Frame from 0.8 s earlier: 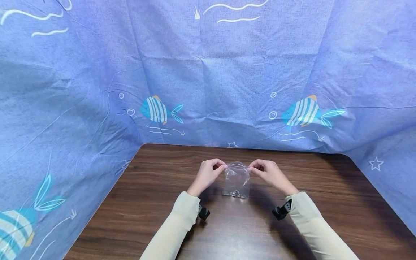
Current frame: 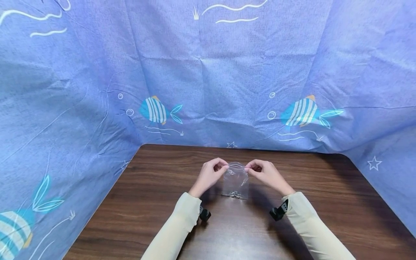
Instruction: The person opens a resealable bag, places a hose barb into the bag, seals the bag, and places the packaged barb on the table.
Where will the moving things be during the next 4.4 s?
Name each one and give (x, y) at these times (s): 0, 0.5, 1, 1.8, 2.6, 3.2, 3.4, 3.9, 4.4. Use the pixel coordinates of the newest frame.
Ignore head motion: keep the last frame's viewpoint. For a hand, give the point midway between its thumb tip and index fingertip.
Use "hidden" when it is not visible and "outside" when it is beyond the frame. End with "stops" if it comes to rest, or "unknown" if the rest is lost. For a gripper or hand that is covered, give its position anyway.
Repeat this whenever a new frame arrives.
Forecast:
clear resealable bag with hose barb: (235, 181) (235, 182) (235, 182) (235, 184) (236, 184) (237, 183) (237, 185) (239, 193) (239, 189)
left hand: (228, 167) (229, 168) (231, 168) (233, 170) (231, 170) (229, 171) (230, 174) (230, 177) (229, 170)
right hand: (246, 171) (245, 172) (242, 171) (239, 172) (243, 172) (248, 173) (249, 176) (250, 179) (248, 172)

